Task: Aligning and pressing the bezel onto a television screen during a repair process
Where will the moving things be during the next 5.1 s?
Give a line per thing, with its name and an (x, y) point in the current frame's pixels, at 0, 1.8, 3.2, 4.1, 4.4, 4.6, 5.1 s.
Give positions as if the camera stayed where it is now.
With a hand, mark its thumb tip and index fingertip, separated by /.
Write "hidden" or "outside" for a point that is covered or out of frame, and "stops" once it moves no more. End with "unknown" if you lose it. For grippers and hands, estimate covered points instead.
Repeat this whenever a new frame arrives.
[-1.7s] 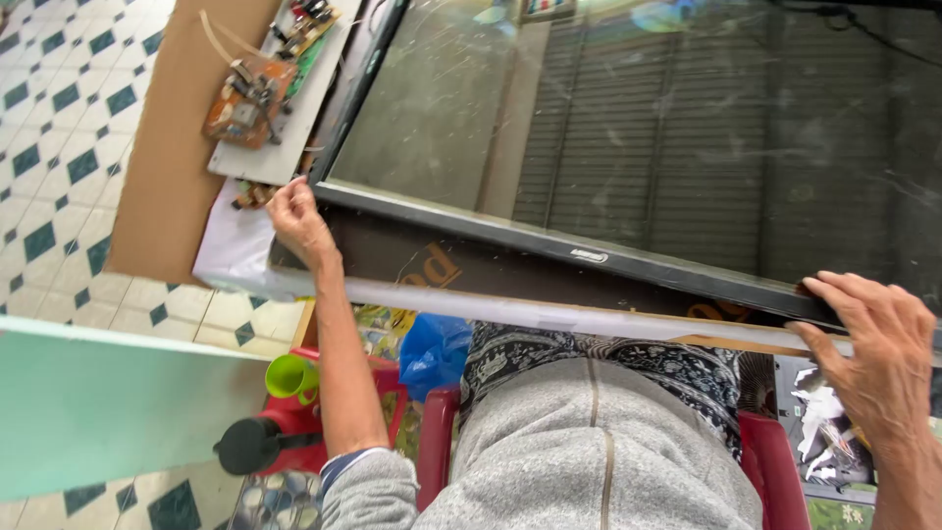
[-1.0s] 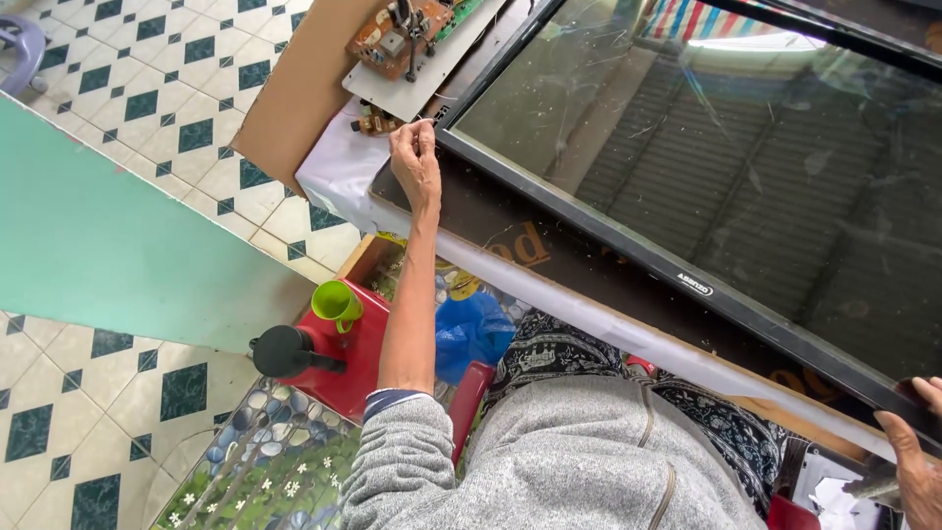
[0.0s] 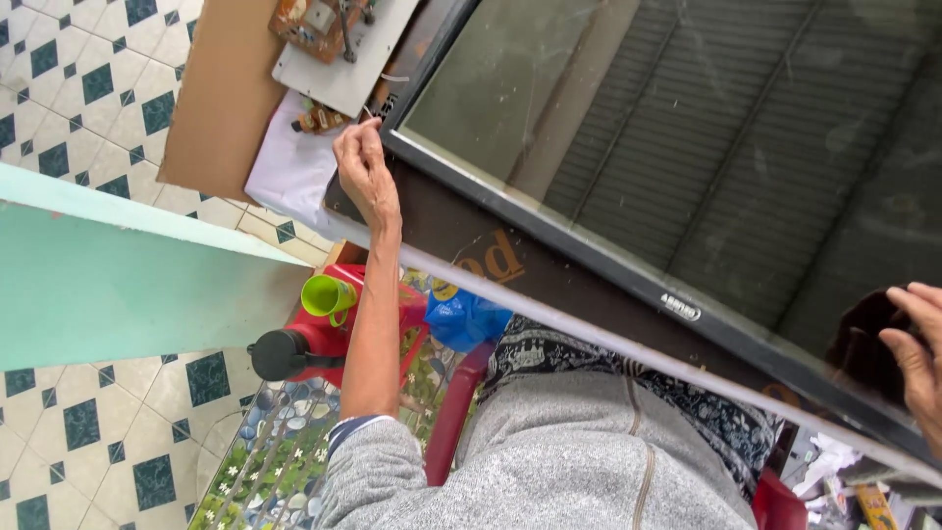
flat-screen television with black bezel: (706, 147) (689, 187) (812, 229) (812, 203) (804, 216) (815, 212) (822, 209)
left hand: (365, 132)/(380, 122) (372, 142)/(383, 140) (371, 146)/(377, 138) (372, 138)/(375, 137) (370, 142)/(376, 146) stops
right hand: (894, 330)/(898, 293) (853, 412)/(878, 388) (837, 423)/(865, 411) (837, 432)/(865, 417) (839, 437)/(866, 419) stops

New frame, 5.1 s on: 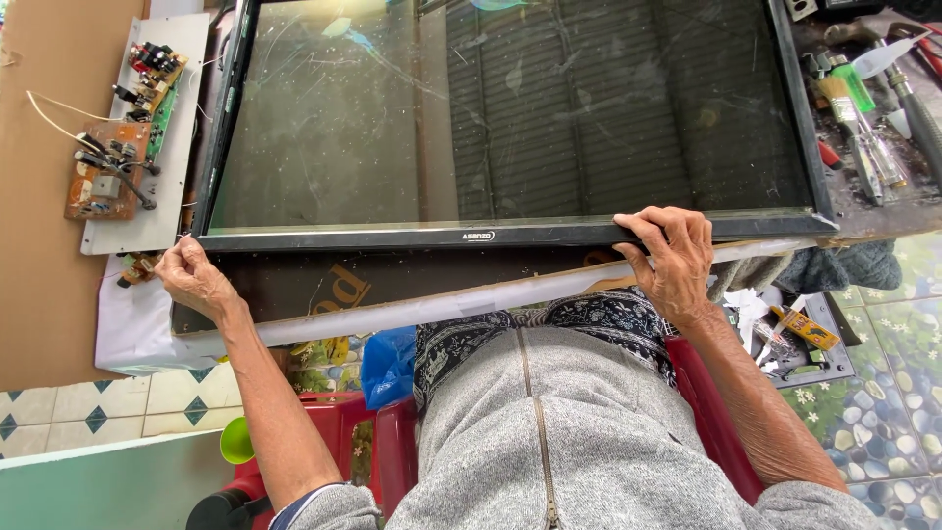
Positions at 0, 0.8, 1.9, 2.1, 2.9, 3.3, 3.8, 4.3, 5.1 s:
left hand: (185, 244)/(196, 246) (187, 237)/(191, 241) (191, 239)/(193, 242) (188, 239)/(193, 241) (170, 243)/(179, 242) (162, 248)/(173, 247) (169, 244)/(166, 244) (183, 237)/(181, 236) (191, 235)/(201, 237)

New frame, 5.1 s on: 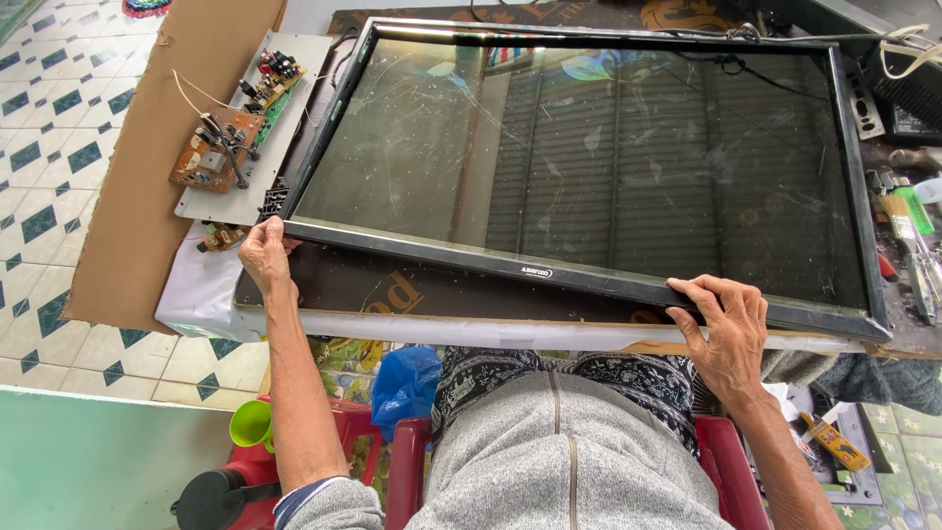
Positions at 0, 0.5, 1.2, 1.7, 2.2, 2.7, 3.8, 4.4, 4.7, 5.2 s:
left hand: (277, 219)/(284, 223) (272, 221)/(279, 242) (275, 218)/(286, 246) (271, 221)/(281, 251) (265, 227)/(274, 248) (266, 229)/(274, 249) (279, 227)/(281, 256) (273, 225)/(276, 257) (276, 224)/(279, 255) (282, 223)/(286, 247)
right hand: (670, 307)/(674, 283) (716, 299)/(722, 246) (709, 332)/(711, 292) (707, 322)/(713, 296) stops

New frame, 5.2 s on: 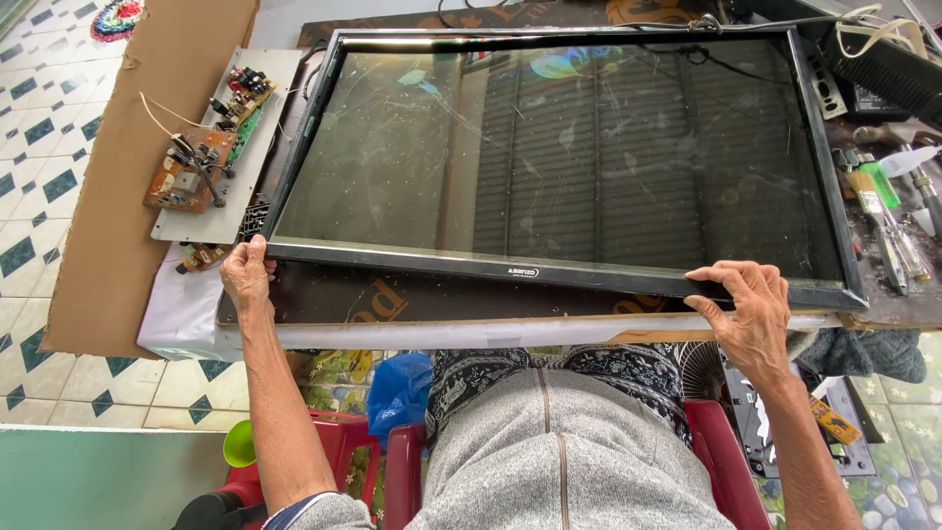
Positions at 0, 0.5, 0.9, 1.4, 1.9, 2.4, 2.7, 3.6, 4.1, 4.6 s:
flat-screen television with black bezel: (556, 155) (559, 154) (558, 155) (559, 155) (558, 153) (557, 155) (560, 154) (567, 160) (567, 161) (535, 149)
right hand: (687, 299)/(694, 276) (688, 299)/(693, 276) (688, 299)/(694, 277) (688, 300)/(694, 278) (688, 301)/(693, 278) (687, 301)/(693, 277) (687, 300)/(694, 278) (688, 299)/(693, 275) (692, 297)/(700, 270) (675, 264)/(672, 245)

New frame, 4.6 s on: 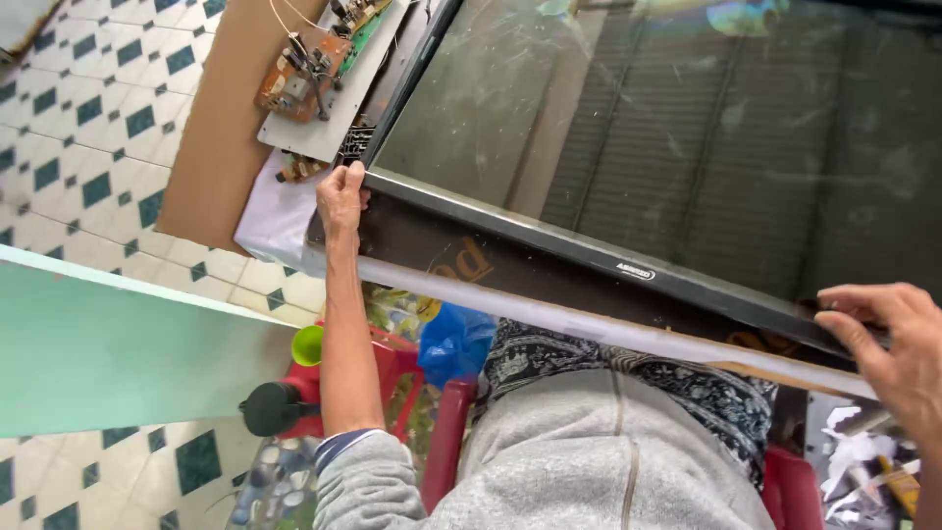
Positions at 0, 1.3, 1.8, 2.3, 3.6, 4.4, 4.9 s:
flat-screen television with black bezel: (684, 132) (629, 130) (626, 118) (642, 160) (631, 168) (613, 138) (613, 140)
left hand: (362, 153)/(351, 184) (352, 158)/(362, 182) (414, 14)/(419, 26) outside outside outside (449, 4)/(413, 10)
right hand: (819, 322)/(824, 298) (640, 65)/(631, 64) (641, 64)/(632, 63) (643, 66)/(634, 62) (634, 67)/(625, 64) (632, 70)/(623, 66) (628, 73)/(620, 68)

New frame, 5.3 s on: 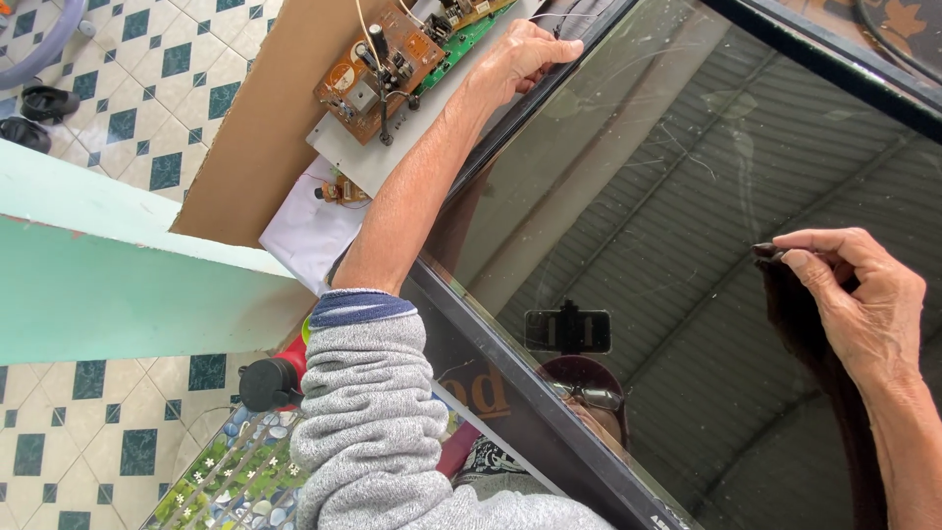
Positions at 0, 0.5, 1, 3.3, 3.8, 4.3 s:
flat-screen television with black bezel: (729, 287) (713, 291) (703, 295) (650, 295) (666, 287) (694, 287)
left hand: (581, 48)/(534, 55) (560, 70)/(513, 72) (532, 96)/(512, 113) (479, 150)/(439, 140) (488, 142)/(483, 155) (496, 125)/(457, 144)

